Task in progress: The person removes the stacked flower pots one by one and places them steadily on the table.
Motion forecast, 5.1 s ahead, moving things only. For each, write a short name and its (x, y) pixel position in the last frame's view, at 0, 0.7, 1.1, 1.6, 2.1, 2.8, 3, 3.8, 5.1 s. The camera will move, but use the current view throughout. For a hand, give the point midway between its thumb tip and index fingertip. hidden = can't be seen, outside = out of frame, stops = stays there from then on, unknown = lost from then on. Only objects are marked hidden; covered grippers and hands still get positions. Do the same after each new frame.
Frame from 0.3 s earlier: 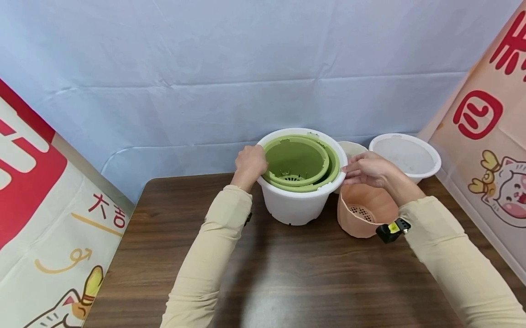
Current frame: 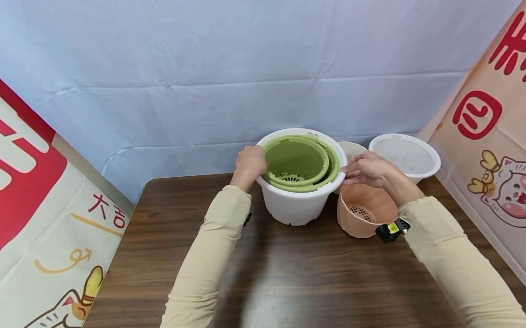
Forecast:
small green flower pot: (295, 161) (295, 161) (296, 160) (294, 158) (292, 155) (290, 152) (289, 151) (287, 152) (283, 148)

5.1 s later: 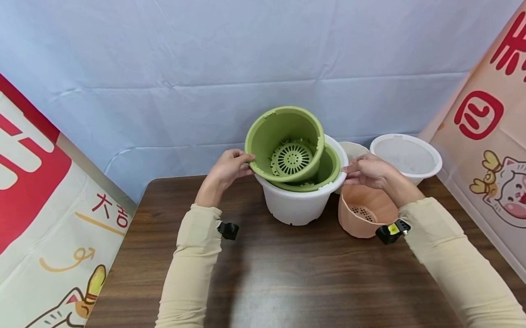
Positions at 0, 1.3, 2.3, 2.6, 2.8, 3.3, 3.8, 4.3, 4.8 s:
small green flower pot: (284, 146) (265, 130) (220, 126) (208, 133) (207, 141) (212, 164) (216, 177) (223, 183) (230, 180)
left hand: (260, 158) (233, 146) (192, 146) (183, 152) (182, 158) (191, 176) (198, 188) (208, 190) (217, 186)

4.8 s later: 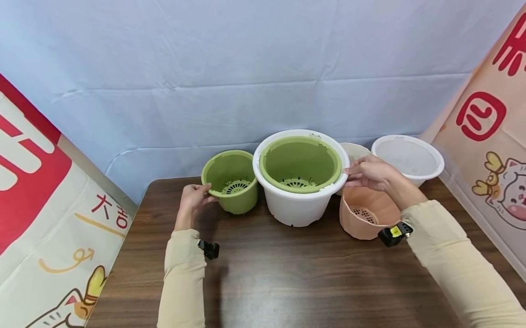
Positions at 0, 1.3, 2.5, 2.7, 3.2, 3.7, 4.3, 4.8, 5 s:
left hand: (218, 187) (216, 179) (219, 165) (224, 164) (237, 161) (252, 158) (267, 160) (271, 162) (272, 162)

